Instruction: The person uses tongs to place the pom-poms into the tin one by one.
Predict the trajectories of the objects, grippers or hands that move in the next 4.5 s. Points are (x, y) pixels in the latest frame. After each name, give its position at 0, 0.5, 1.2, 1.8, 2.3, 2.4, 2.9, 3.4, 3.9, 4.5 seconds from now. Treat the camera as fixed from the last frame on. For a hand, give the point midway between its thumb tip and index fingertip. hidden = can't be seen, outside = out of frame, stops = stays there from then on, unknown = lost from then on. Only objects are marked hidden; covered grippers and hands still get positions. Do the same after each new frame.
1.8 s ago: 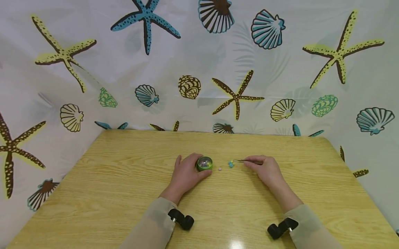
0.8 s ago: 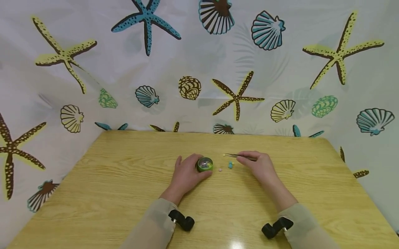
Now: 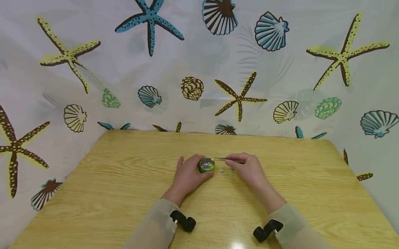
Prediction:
metal tweezers: (229, 160) (227, 161) (236, 162) (241, 165) (239, 168) (239, 168) (239, 169) (238, 169) (239, 166) (238, 162)
pink pom-pom: (222, 170) (222, 170) (222, 170) (222, 170) (222, 170) (222, 170) (222, 170) (222, 169) (222, 167) (220, 162)
right hand: (213, 155) (210, 157) (219, 157) (222, 161) (222, 164) (222, 164) (222, 164) (222, 165) (223, 162) (220, 158)

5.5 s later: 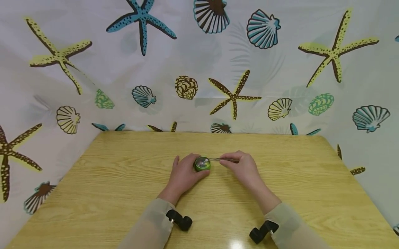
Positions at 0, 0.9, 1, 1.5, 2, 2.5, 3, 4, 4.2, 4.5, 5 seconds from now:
metal tweezers: (223, 160) (223, 159) (224, 158) (235, 156) (246, 154) (248, 158) stops
right hand: (208, 156) (207, 156) (208, 156) (218, 152) (228, 151) (230, 154) stops

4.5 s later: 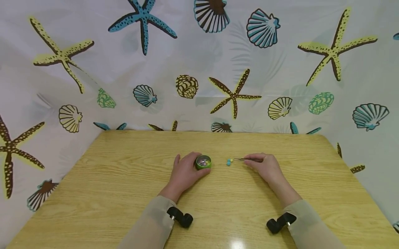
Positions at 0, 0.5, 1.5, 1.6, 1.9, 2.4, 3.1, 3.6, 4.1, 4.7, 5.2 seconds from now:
metal tweezers: (247, 160) (248, 158) (237, 155) (235, 155) (227, 155) (222, 158) (229, 156) (239, 157) (243, 158) stops
yellow pom-pom: (231, 160) (231, 159) (219, 154) (217, 154) (209, 155) hidden hidden hidden hidden hidden hidden
right hand: (230, 156) (230, 154) (219, 151) (218, 151) (211, 152) (207, 154) (212, 153) (221, 153) (225, 155) stops

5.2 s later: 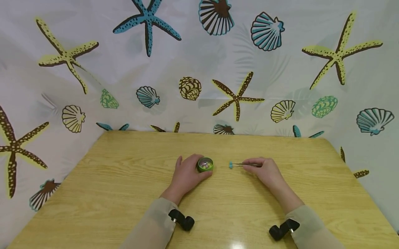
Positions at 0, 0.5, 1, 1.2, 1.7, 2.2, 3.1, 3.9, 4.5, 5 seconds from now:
metal tweezers: (246, 164) (247, 164) (247, 164) (247, 164) (246, 161) (237, 158) (224, 159) (223, 161) (227, 162) (231, 160)
larger blue pom-pom: (231, 167) (231, 167) (232, 167) (232, 167) (230, 163) (220, 160) (207, 160) (208, 163) (210, 164) hidden
right hand: (228, 160) (229, 161) (229, 161) (229, 160) (227, 157) (219, 155) (207, 156) (208, 157) (211, 158) (214, 157)

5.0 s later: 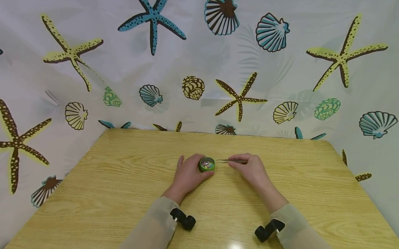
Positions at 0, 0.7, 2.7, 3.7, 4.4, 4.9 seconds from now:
metal tweezers: (233, 160) (244, 159) (248, 162) (248, 162) (246, 159) (238, 158)
small blue pom-pom: (233, 164) (233, 164) (233, 164) (232, 163) (230, 159) (221, 158)
right hand: (216, 157) (226, 155) (230, 159) (230, 158) (229, 155) (221, 154)

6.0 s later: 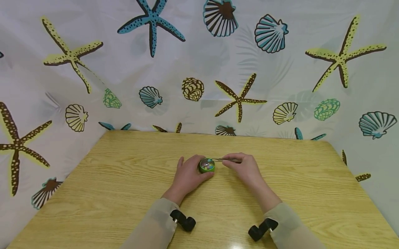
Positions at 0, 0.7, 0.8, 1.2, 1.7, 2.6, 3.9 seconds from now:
metal tweezers: (226, 160) (226, 159) (227, 159) (233, 158) (244, 159) (260, 159) (261, 159)
right hand: (210, 156) (210, 156) (211, 156) (216, 155) (226, 155) (241, 154) (243, 155)

